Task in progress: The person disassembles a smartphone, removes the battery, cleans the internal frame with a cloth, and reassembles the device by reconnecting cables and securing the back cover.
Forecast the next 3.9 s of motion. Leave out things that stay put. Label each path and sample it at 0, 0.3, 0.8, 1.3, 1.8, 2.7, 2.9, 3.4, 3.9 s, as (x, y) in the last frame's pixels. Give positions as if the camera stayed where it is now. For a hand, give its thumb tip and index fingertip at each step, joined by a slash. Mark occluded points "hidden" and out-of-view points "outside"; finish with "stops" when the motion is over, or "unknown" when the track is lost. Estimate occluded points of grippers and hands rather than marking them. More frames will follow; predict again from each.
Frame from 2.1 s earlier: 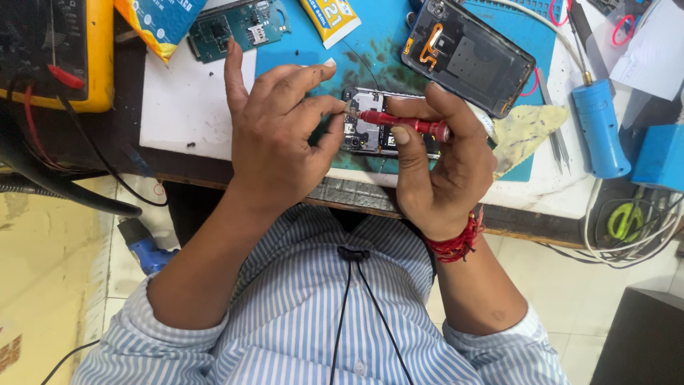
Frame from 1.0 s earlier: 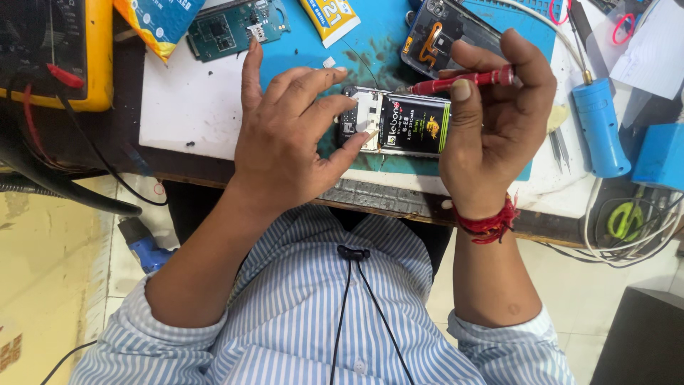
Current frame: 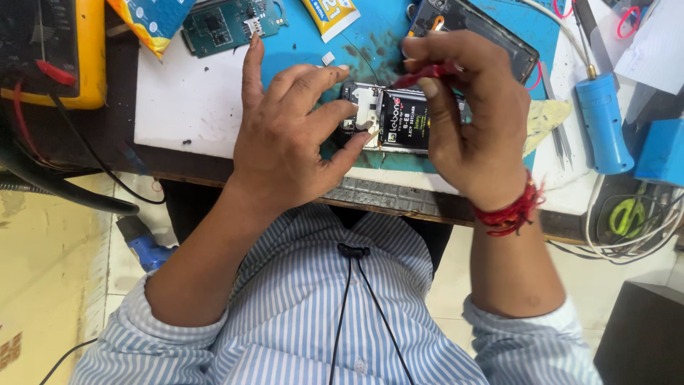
red precision screwdriver: (422, 74) (420, 57) (400, 78) (399, 80) (402, 68) (427, 128) (434, 135) (464, 159) (519, 132)
left hand: (366, 138)/(349, 113) (359, 140)/(348, 114) (360, 142)/(346, 117) (358, 140)/(344, 119) (356, 135)/(343, 116) (374, 189)/(363, 169) (371, 175)/(367, 141) (409, 154)/(382, 79) (397, 179)/(406, 97)
right hand: (428, 75)/(438, 49) (394, 75)/(421, 40) (416, 61)/(456, 66) (410, 58)/(459, 65) (391, 83)/(413, 67) (410, 166)/(431, 113) (399, 152)/(442, 116) (450, 148)/(462, 132) (501, 104)/(507, 108)

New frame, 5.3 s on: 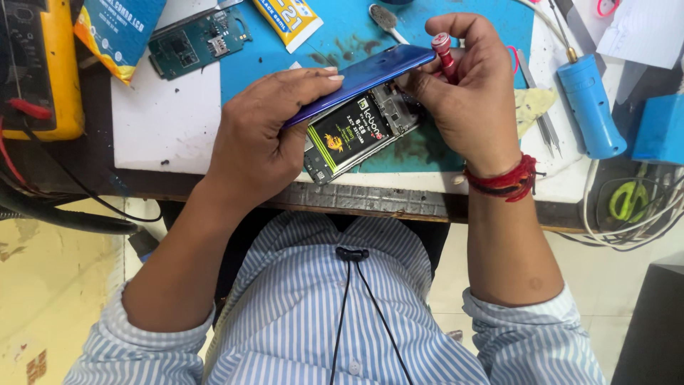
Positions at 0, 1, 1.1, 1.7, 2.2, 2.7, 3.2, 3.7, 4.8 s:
red precision screwdriver: (447, 61) (445, 112) (443, 113) (437, 129) (432, 121) (440, 123) (428, 126) (490, 87) (496, 94)
smartphone body with battery: (358, 130) (363, 153) (362, 154) (360, 150) (364, 149) (362, 149) (359, 150) (362, 126) (360, 123)
blue phone back cover: (361, 81) (371, 113) (370, 114) (375, 109) (380, 106) (377, 108) (371, 113) (362, 120) (357, 118)
left hand: (298, 115)/(333, 81) (322, 153)/(348, 128) (323, 151)/(348, 128) (323, 137)/(350, 118) (335, 151)/(346, 121) (337, 155)/(344, 125) (329, 152)/(348, 121) (348, 180)/(339, 111) (344, 187)/(351, 121)
right hand: (402, 74)/(431, 29) (406, 122)/(432, 75) (408, 121)/(433, 80) (409, 122)/(448, 93) (408, 120)/(452, 94) (413, 122)/(434, 88) (409, 126)/(433, 90) (466, 100)/(487, 81) (406, 129)/(415, 100)

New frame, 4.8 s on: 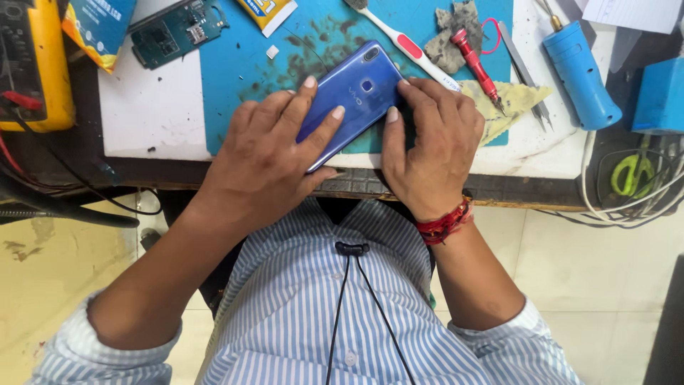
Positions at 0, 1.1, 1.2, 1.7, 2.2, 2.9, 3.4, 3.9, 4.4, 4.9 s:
smartphone body with battery: (344, 109) (351, 203) (348, 227) (337, 215) (350, 218) (347, 231) (345, 218) (342, 208) (361, 205) (378, 202)
blue phone back cover: (344, 105) (352, 170) (353, 177) (339, 178) (347, 171) (347, 210) (341, 209) (341, 203) hidden hidden
replacement LCD screen labelled SUPER: hidden (346, 203) (342, 235) (352, 253) (352, 269) (353, 263) (343, 253) (343, 248) (341, 235) (341, 226)
left hand: (334, 176)/(336, 108) (315, 225)/(340, 197) (305, 214)/(364, 201) (298, 188)/(373, 199) (354, 246)/(378, 207) (339, 223)/(351, 188) (319, 222)/(334, 198) (317, 209)/(330, 197) (307, 230)/(313, 231) (308, 247)/(316, 248)
right hand: (394, 114)/(402, 83) (385, 183)/(378, 147) (375, 206)/(366, 170) (371, 214)/(373, 200) (389, 230)/(398, 214) (373, 222)/(366, 193) (376, 227)/(378, 196) (371, 223)/(374, 199) (373, 215)/(380, 213) (374, 221)/(378, 224)

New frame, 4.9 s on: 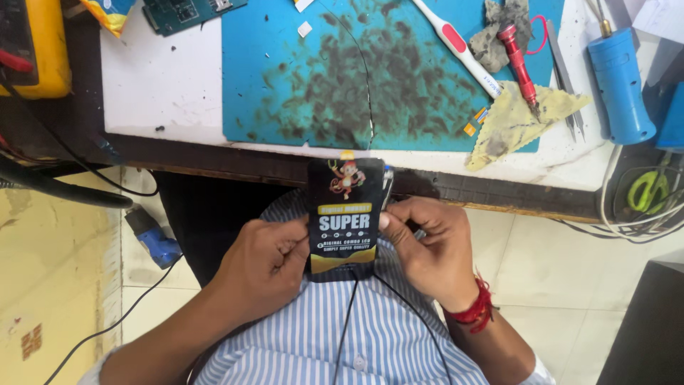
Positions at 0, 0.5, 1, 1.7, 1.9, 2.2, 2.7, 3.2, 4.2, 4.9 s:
smartphone body with battery: (386, 198) (398, 159) (396, 166) (365, 199) (364, 199) (364, 194) (360, 186) (343, 181) (304, 143) (340, 117)
replacement LCD screen labelled SUPER: (345, 219) (358, 168) (360, 141) (362, 116) (361, 116) (362, 108) (357, 100) (362, 96) (341, 72) (410, 75)
left hand: (310, 238)/(317, 240) (333, 179)/(347, 196) (337, 207)/(348, 226) (355, 242)/(349, 263) (355, 237)/(344, 264) (353, 230)/(347, 256) (333, 204)/(334, 237) (307, 190)/(321, 215) (260, 150)/(275, 122) (298, 94)/(330, 86)
right hand: (381, 217)/(384, 220) (403, 189)/(391, 189) (404, 191)/(394, 195) (390, 227)/(376, 229) (382, 237)/(377, 255) (381, 223)/(376, 248) (386, 202)/(375, 232) (364, 198)/(357, 227) (402, 109)/(333, 20) (467, 100)/(425, 9)

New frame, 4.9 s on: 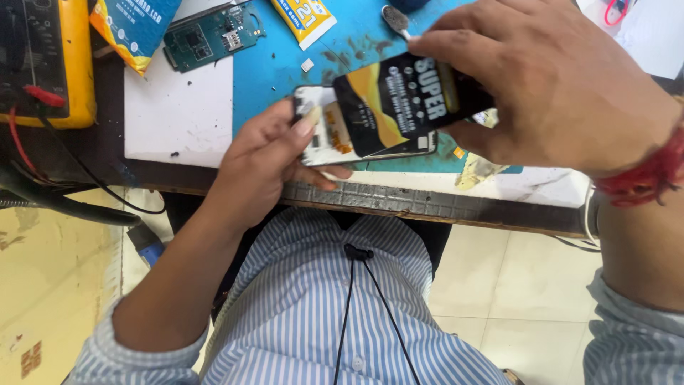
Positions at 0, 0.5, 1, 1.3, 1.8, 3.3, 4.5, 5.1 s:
smartphone body with battery: (347, 139) (359, 131) (372, 122) (369, 123) (372, 115) (394, 120) (390, 125) (364, 114)
replacement LCD screen labelled SUPER: (411, 99) (390, 111) (278, 81) (268, 86) (216, 107) (238, 101) stops
yellow cleaning cloth: (481, 169) (481, 169) (481, 169) (481, 169) (481, 169) (481, 169) (481, 169) (409, 126)
left hand: (310, 119)/(337, 110) (400, 157)/(391, 39) (330, 156)/(285, 58) (327, 156)/(277, 56) (252, 145)/(242, 115) (379, 144)/(376, 140) (379, 148)/(378, 148) (404, 209)/(394, 155)
right hand: (465, 124)/(425, 45) (436, 151)/(413, 60) (383, 169)/(390, 95) (384, 165)/(390, 105) (405, 161)/(408, 102) (424, 145)/(438, 136) (465, 159)/(489, 133) (434, 122)/(444, 107)

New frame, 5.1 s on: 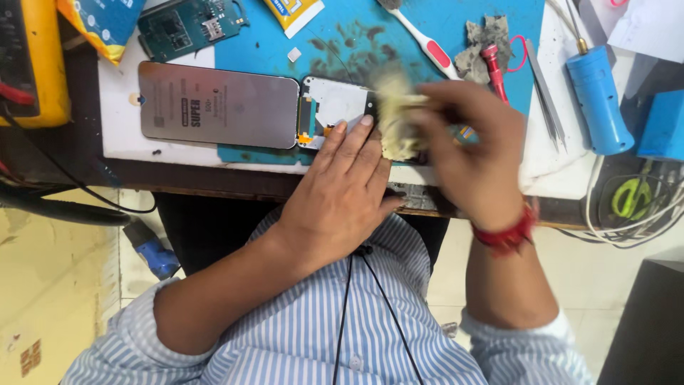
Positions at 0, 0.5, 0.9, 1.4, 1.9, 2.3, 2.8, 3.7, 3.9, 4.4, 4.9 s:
smartphone body with battery: (353, 107) (319, 110) (319, 110) (319, 110) (319, 110) (319, 110) (319, 110) (369, 124) stops
yellow cleaning cloth: (398, 118) (331, 94) (338, 108) (328, 96) (338, 102) (443, 119) (398, 108) (427, 156) (376, 174) (398, 165) (372, 159)
left hand: (396, 204)/(384, 149) (396, 192)/(388, 142) (396, 187)/(389, 142) (395, 188)/(387, 141) (395, 189)/(388, 140) (395, 190)/(389, 140) (396, 197)/(390, 140) (366, 128)/(350, 76) (362, 126)/(347, 75) (364, 125)/(359, 66) (367, 124)/(365, 64)
right hand: (423, 114)/(433, 98) (343, 72)/(344, 66) (350, 95)/(347, 74) (340, 87)/(342, 77) (348, 90)/(346, 79) (452, 120)/(462, 109) (397, 87)/(403, 76) (424, 175)/(421, 162) (384, 169)/(379, 152) (416, 172)/(410, 161) (400, 174)/(375, 150)

